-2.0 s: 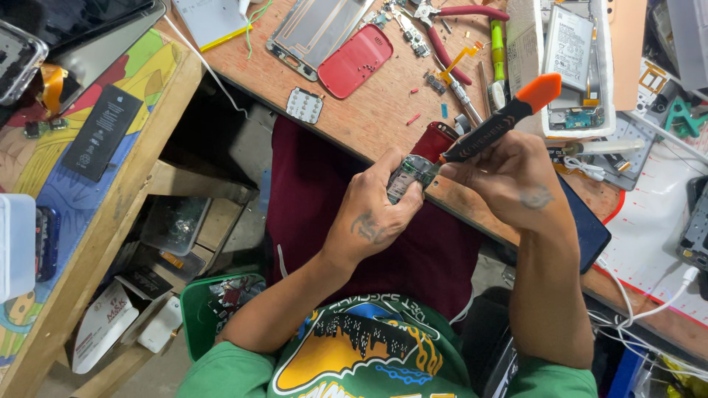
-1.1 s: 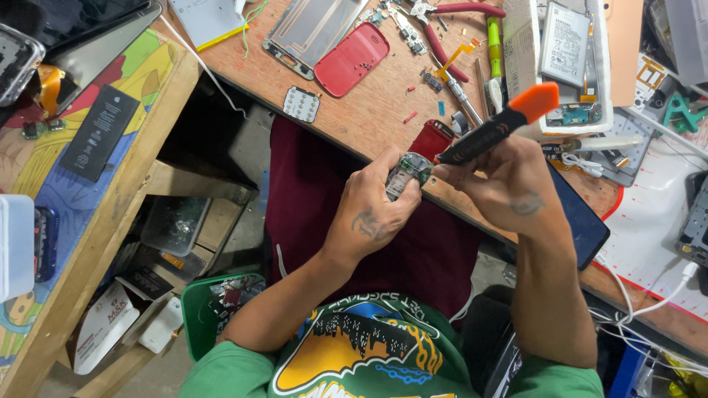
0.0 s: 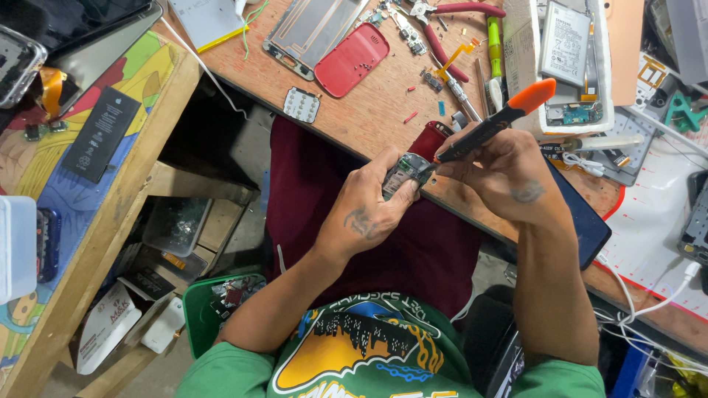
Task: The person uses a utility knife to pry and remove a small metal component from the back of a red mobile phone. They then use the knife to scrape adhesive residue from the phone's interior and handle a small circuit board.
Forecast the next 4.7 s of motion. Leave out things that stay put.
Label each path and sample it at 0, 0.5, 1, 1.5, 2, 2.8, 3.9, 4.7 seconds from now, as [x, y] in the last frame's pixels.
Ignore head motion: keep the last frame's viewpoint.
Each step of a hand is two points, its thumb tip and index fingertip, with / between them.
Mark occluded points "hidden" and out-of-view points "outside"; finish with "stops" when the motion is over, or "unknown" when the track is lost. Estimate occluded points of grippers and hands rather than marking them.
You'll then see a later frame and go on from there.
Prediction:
partly disassembled red mobile phone: [413, 165] [411, 161] [411, 158] [420, 145] [426, 139] [428, 138] [432, 131] [440, 150]
orange and black utility knife: [497, 122] [564, 142] [447, 209] [455, 214] [459, 167] [451, 157] [439, 155] [498, 148]
left hand: [414, 181]/[411, 174] [411, 177]/[409, 170] [413, 172]/[406, 166] [422, 164]/[416, 155] [416, 164]/[418, 124] [415, 160]/[417, 132] [417, 160]/[422, 136] [442, 186]/[432, 135]
right hand: [443, 173]/[447, 156] [476, 158]/[491, 139] [435, 178]/[434, 154] [436, 179]/[436, 155] [429, 162]/[444, 145] [431, 155]/[446, 147] [422, 170]/[445, 152] [453, 154]/[456, 143]

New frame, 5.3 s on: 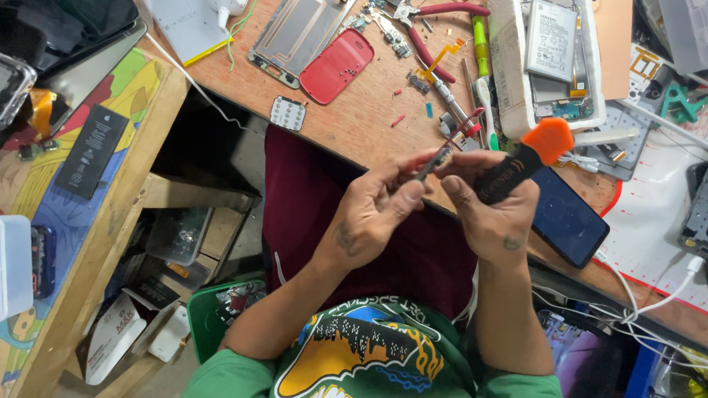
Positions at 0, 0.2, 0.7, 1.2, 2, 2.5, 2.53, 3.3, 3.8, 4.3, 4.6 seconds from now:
partly disassembled red mobile phone: [440, 158] [434, 180] [429, 210] [425, 214] [391, 171] [395, 158] stops
orange and black utility knife: [520, 165] [565, 161] [558, 168] [550, 177] [476, 140] [444, 143] stops
silver screwdriver with red cap: [454, 105] [454, 105] [454, 105] [454, 105] [454, 105] [454, 105] [454, 105] [443, 102] [495, 99] [468, 116] [446, 122]
left hand: [418, 184]/[432, 151] [394, 188]/[429, 188] [409, 222]/[425, 206] [403, 222]/[415, 221] [377, 177]/[376, 162] [386, 148]/[393, 126] [389, 149]/[393, 125] [395, 185]/[396, 134] [393, 180]/[399, 131] stops
right hand: [447, 182]/[460, 160] [484, 165]/[507, 144] [476, 183]/[491, 161] [459, 194]/[481, 175] [468, 171]/[486, 124] [445, 164]/[460, 135] [444, 163]/[459, 135] [459, 123]/[459, 108] [499, 111]/[520, 101] [452, 119]/[489, 84] [433, 123]/[459, 88]

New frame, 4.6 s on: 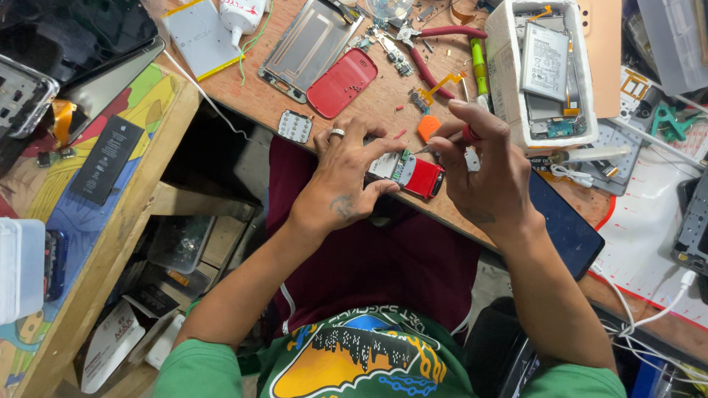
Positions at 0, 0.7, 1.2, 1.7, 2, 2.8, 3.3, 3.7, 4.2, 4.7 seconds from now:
silver screwdriver with red cap: [451, 140] [431, 134] [420, 142] [422, 139] [424, 139] [433, 139] [434, 145] [435, 144] [435, 138] [429, 142]
right hand: [435, 139]/[460, 106] [412, 135]/[439, 90] [408, 143]/[424, 102] [407, 142]/[428, 96] [413, 139]/[434, 95] [423, 139]/[435, 95] [430, 136]/[446, 98] [419, 141]/[441, 108] [431, 134]/[459, 97] [425, 135]/[449, 92]

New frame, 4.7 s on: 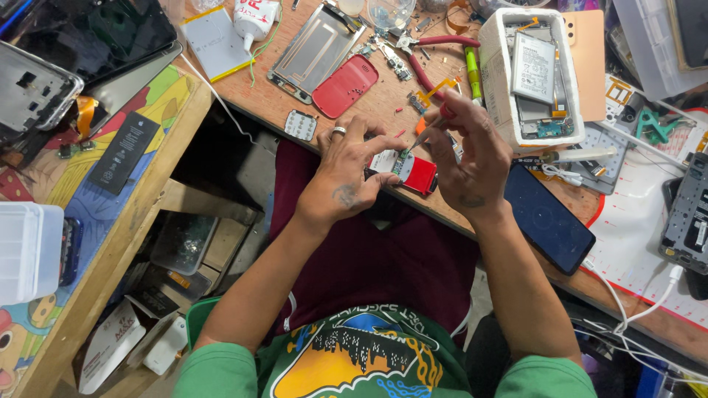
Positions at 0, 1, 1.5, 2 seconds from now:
silver screwdriver with red cap: [429, 129] [432, 128] [432, 130] [444, 126]
right hand: [424, 131]/[447, 90] [427, 134]/[452, 93] [420, 135]/[449, 92] [440, 128]/[471, 88]

